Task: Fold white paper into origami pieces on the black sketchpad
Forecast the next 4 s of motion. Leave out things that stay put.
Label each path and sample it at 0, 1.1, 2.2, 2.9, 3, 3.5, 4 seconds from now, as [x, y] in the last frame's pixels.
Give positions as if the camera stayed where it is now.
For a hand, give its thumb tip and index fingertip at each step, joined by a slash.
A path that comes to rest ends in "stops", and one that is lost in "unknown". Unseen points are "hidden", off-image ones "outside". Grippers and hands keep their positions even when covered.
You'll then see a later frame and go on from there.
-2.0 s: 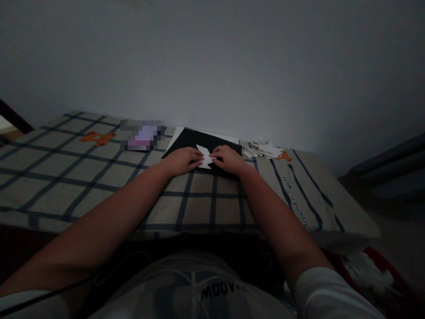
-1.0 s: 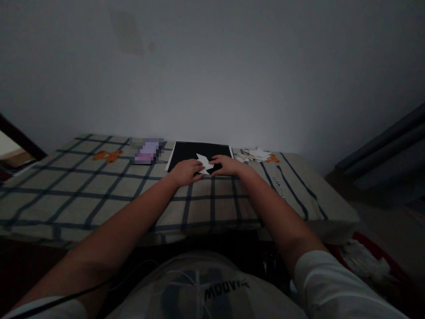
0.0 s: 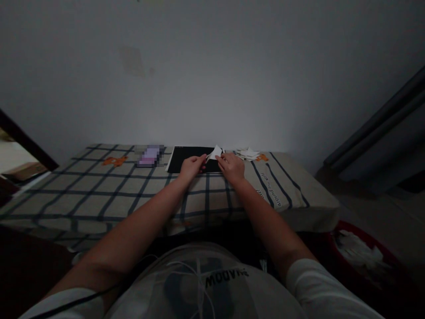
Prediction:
folded white origami piece: [214, 153] hidden hidden hidden [250, 153] stops
left hand: [206, 155]/[205, 162] [217, 175]/[220, 174] [217, 174]/[219, 175] [216, 173]/[219, 173] [213, 171]/[215, 170] [192, 174]/[188, 165] [190, 169]/[190, 168]
right hand: [220, 161]/[215, 158] [249, 149]/[248, 149] [248, 149]/[247, 148] [236, 150]/[236, 151] [225, 151]/[225, 153] [198, 177]/[198, 166] [204, 163]/[201, 162]

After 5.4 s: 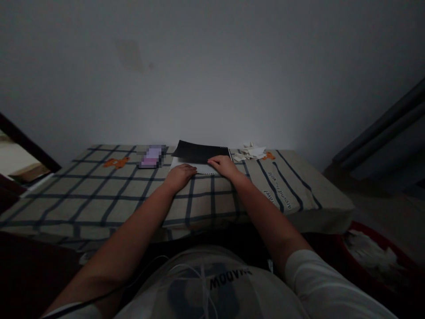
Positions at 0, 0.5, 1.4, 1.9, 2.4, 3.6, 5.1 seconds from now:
black sketchpad: [202, 153] [202, 157] [202, 165] stops
white paper sheet: [202, 167] [203, 154] [207, 118] [201, 150] [203, 156] stops
left hand: [194, 174]/[199, 174] [192, 174]/[196, 170] [202, 178]/[206, 175] [195, 174]/[200, 170] [195, 173]/[199, 171] [197, 170]/[197, 172] [196, 168]/[190, 167]
right hand: [208, 162]/[206, 163] [205, 175]/[204, 172] [232, 121]/[227, 118] [209, 163]/[207, 162] [210, 167]/[208, 165] [213, 168]/[213, 171] [218, 169]/[218, 171]

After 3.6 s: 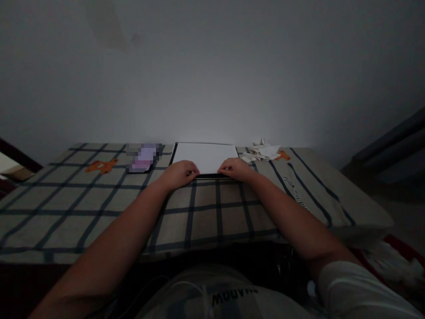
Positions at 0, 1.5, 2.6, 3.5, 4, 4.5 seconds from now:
left hand: [198, 174]/[198, 175] [197, 171]/[191, 170] [214, 182]/[214, 178] [216, 182]/[215, 176] [235, 191]/[232, 179] [233, 189]/[231, 177]
right hand: [218, 172]/[217, 175] [224, 172]/[223, 175] [225, 171]/[224, 172] [231, 172]/[231, 173] [231, 172]/[230, 172] [234, 170]/[232, 169]

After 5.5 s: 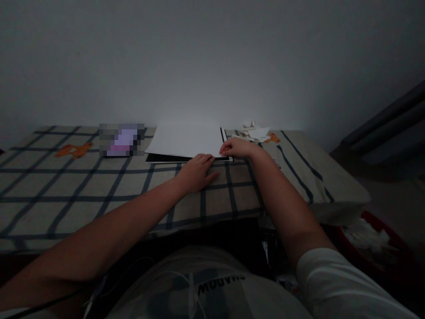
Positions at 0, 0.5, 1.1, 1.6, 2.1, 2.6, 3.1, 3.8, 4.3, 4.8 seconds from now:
left hand: [219, 173]/[216, 160] [220, 174]/[217, 159] [222, 175]/[217, 159] [223, 177]/[217, 160] [223, 177]/[217, 159] [210, 174]/[209, 163] [204, 173]/[203, 160] [202, 171]/[203, 162] [200, 170]/[202, 159] [202, 170]/[203, 159]
right hand: [224, 155]/[221, 156] [225, 156]/[221, 157] [222, 158]/[220, 161] [227, 159]/[229, 158] [222, 161]/[219, 161] [219, 165]/[218, 164] [215, 165]/[207, 155] [212, 165]/[210, 161] stops

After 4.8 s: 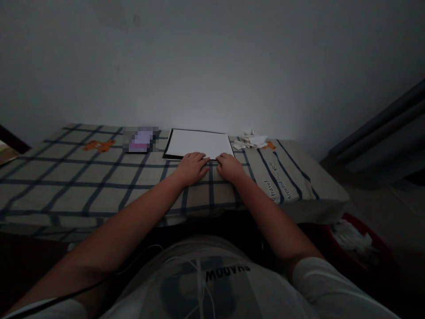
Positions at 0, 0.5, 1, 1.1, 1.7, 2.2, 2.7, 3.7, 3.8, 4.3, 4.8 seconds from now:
right hand: [219, 164]/[216, 160] [214, 166]/[211, 162] [212, 168]/[210, 162] [213, 168]/[210, 162] [214, 167]/[211, 163] [222, 166]/[220, 163] [229, 161]/[228, 163] [222, 164]/[219, 159] [220, 166]/[215, 159] [222, 166]/[217, 159] [218, 167]/[212, 161]

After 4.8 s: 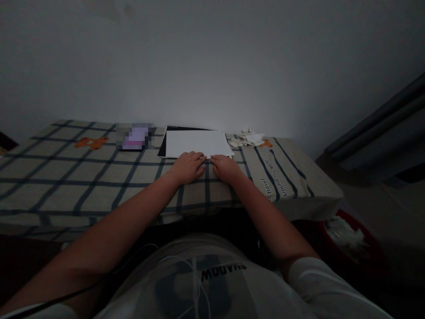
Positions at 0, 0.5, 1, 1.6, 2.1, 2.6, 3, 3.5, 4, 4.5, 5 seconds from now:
right hand: [214, 165]/[209, 159] [214, 167]/[209, 161] [214, 167]/[209, 160] [212, 167]/[206, 160] [213, 167]/[207, 160] [218, 163]/[217, 162] [220, 161]/[220, 161] [225, 159]/[227, 162] [213, 166]/[207, 159] stops

